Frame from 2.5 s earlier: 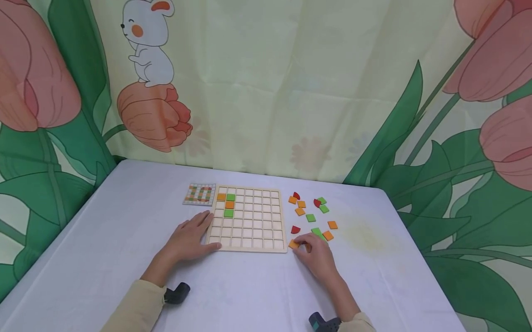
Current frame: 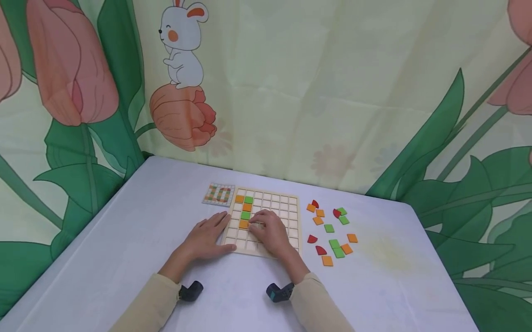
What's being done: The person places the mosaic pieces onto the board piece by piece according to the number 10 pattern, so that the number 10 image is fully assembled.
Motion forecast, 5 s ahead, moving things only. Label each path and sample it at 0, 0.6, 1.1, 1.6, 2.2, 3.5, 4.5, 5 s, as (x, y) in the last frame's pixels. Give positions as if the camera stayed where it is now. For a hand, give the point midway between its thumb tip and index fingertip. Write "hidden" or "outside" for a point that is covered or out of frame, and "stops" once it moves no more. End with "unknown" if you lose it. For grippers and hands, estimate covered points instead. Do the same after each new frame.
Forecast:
green square tile: (334, 243) (334, 243) (334, 243) (335, 243) (335, 243) (297, 232) (254, 235) (243, 235)
right hand: (250, 226) (269, 228) (294, 231) (317, 238) (336, 242) (299, 233) (256, 237) (246, 238)

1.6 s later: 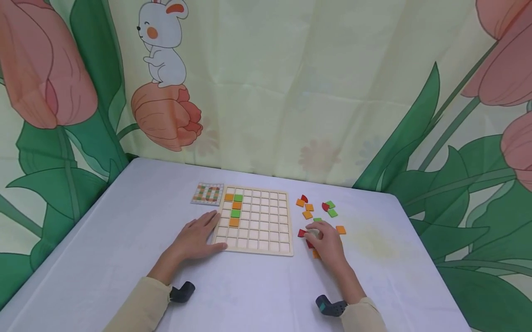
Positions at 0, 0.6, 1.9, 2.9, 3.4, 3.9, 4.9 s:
green square tile: (324, 236) (325, 236) (287, 228) (245, 232) (234, 233) stops
right hand: (307, 232) (326, 236) (289, 228) (246, 234) (236, 236) (235, 236) (281, 238)

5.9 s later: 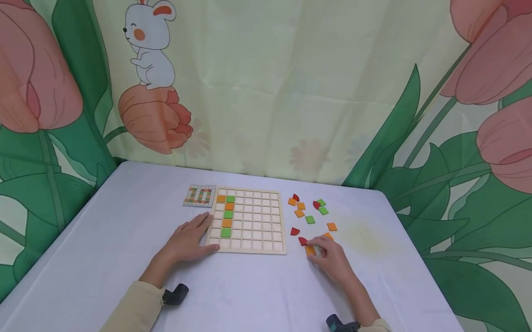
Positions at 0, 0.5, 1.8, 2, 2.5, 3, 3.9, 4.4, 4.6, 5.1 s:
orange square tile: (310, 250) (310, 251) (264, 239) (253, 237) (229, 235) (218, 234) stops
right hand: (309, 252) (311, 253) (266, 241) (255, 239) (232, 238) (222, 236) (226, 231) (242, 228) (250, 228) (280, 232)

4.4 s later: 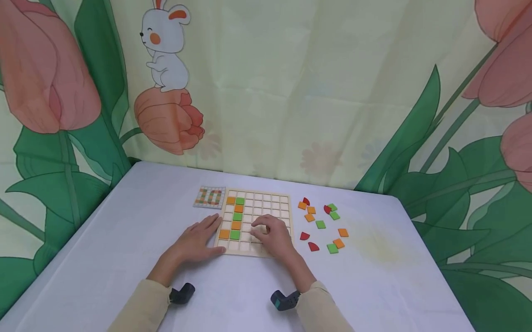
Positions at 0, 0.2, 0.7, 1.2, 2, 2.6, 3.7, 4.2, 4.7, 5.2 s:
orange square tile: (339, 243) (339, 243) (339, 243) (339, 243) (339, 243) (335, 241) (299, 234) (278, 232) (259, 234) (245, 237)
right hand: (252, 230) (260, 231) (290, 235) (318, 244) (342, 245) (339, 242) (302, 234) (280, 234) (260, 236) (248, 238)

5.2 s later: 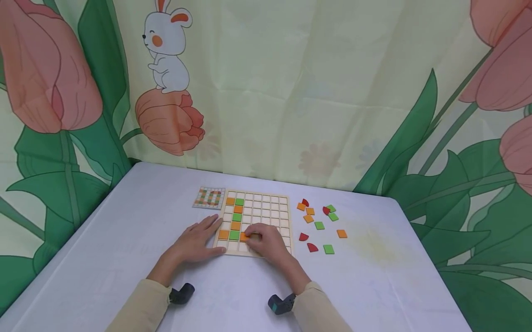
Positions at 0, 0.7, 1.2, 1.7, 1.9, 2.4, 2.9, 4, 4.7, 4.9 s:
red quarter-circle tile: (326, 210) (326, 210) (326, 210) (326, 210) (326, 210) (326, 210) (327, 211) (317, 213) (309, 210) (302, 208)
right hand: (247, 239) (251, 237) (271, 235) (293, 231) (302, 227) (322, 218) (329, 213) (320, 214) (313, 210) (307, 209)

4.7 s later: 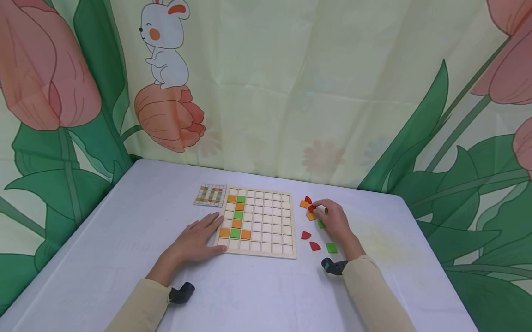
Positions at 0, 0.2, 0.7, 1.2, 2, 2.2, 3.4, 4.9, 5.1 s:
red quarter-circle tile: (312, 208) (305, 206) (285, 204) (263, 203) (259, 202) stops
orange square tile: (304, 204) (304, 204) hidden hidden hidden hidden (303, 204) (270, 204) (269, 204)
right hand: (316, 208) (309, 207) (289, 204) (267, 203) (267, 203) (276, 202) (307, 206) (274, 205) (272, 204)

